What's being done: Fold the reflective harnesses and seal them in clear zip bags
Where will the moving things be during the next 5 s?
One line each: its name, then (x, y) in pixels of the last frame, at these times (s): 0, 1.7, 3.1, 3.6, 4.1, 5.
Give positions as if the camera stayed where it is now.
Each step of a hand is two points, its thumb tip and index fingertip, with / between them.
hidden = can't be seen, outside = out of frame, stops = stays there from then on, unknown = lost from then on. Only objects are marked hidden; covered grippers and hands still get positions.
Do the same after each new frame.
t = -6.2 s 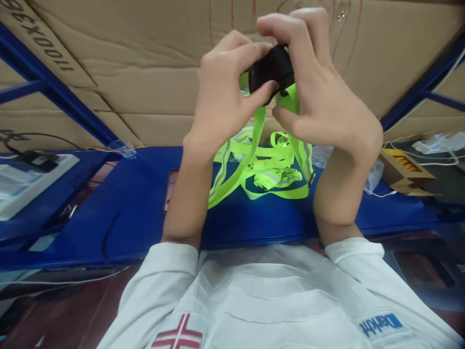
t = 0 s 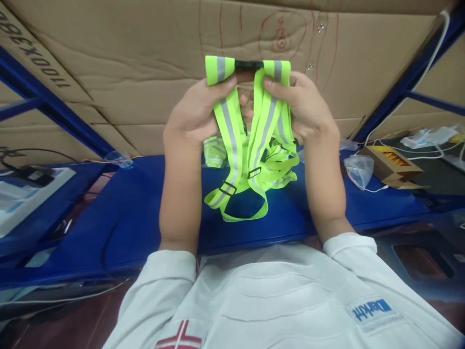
neon reflective harness with black buckle: (251, 136) (252, 119) (260, 124) (261, 130) (261, 141) (249, 135)
left hand: (250, 73)/(251, 88) (233, 81)/(231, 41) (268, 138)/(250, 18) (237, 117)/(246, 65) (240, 100)/(248, 68) (253, 78)/(226, 16)

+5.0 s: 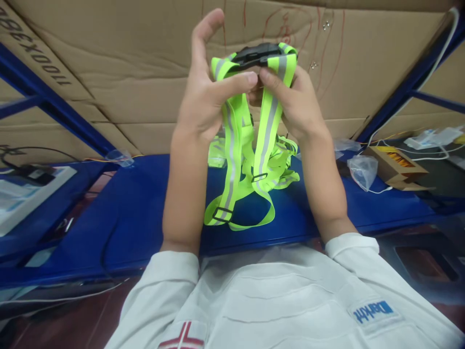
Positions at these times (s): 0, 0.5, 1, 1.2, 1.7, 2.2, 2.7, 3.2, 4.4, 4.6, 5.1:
neon reflective harness with black buckle: (253, 134) (258, 132) (254, 128) (256, 135) (264, 164) (257, 187) (249, 193) (248, 194) (247, 194) (247, 193) (249, 187)
left hand: (258, 75)/(231, 10) (260, 82)/(265, 77) (247, 71)/(246, 38) (258, 85)/(251, 49) (271, 128)/(274, 134) (255, 171)/(256, 176) (244, 177)/(241, 170) (247, 171)/(249, 173) (239, 166)/(247, 173) (242, 172)/(237, 165) (249, 186)/(236, 153)
right hand: (256, 65)/(259, 76) (265, 64)/(265, 78) (261, 45)/(254, 82) (255, 64)/(259, 94) (275, 111)/(271, 133) (259, 167)/(258, 177) (251, 171)/(256, 177) (256, 171)/(247, 166) (253, 178)/(251, 169) (254, 186)/(253, 156) (256, 180)/(259, 159)

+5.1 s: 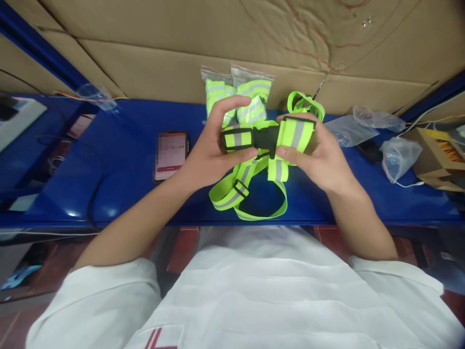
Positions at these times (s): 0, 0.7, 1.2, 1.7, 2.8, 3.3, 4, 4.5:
neon reflective harness with black buckle: (260, 161) (291, 56) (279, 81) (273, 89) (268, 92) (279, 100) (281, 82) (273, 163)
left hand: (261, 159)/(249, 108) outside (275, 3)/outside (269, 22)/(273, 34) outside (286, 2)/(276, 13) (287, 1)/(274, 6) (279, 132)/(271, 132)
right hand: (272, 153)/(279, 122) outside (292, 9)/outside (282, 23)/(295, 23) outside (301, 11)/(310, 1) (293, 7)/(281, 46) (273, 136)/(275, 118)

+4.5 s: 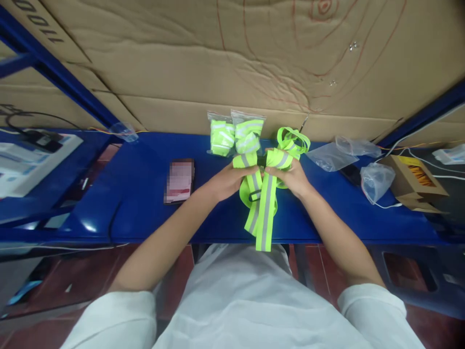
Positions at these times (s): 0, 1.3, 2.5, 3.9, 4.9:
neon reflective harness with black buckle: (263, 190) (262, 171) (262, 183) (270, 159) (257, 152)
left hand: (265, 169)/(261, 165) (233, 137)/(235, 142) (233, 155)/(236, 145) (256, 130)/(249, 99) (254, 63)/(253, 49)
right hand: (262, 170)/(266, 152) (284, 161)/(289, 136) (263, 157)/(266, 158) (278, 120)/(277, 110) (258, 132)/(257, 118)

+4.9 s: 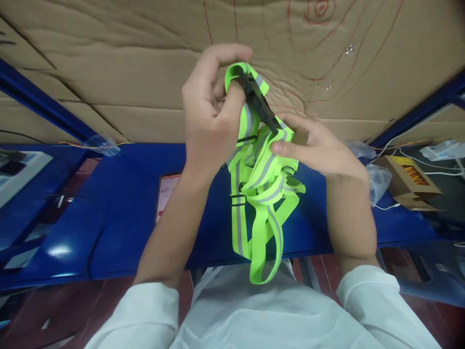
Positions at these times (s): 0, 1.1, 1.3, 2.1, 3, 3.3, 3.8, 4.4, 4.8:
neon reflective harness with black buckle: (262, 170) (262, 184) (261, 186) (273, 191) (260, 179) (263, 180) (266, 183) (267, 172) (272, 174)
left hand: (257, 72)/(257, 55) (261, 113)/(259, 109) (268, 115)/(257, 108) (288, 147)/(282, 108) (252, 88)/(240, 104) (267, 84)/(261, 109) (264, 101)/(273, 107) (255, 94)/(259, 58) (277, 129)/(278, 76)
right hand: (264, 149)/(258, 129) (282, 125)/(280, 115) (271, 137)/(277, 114) (318, 82)/(288, 114) (280, 109)/(261, 128) (266, 113)/(261, 124) (284, 106)/(281, 113) (292, 85)/(270, 114) (290, 82)/(282, 114)

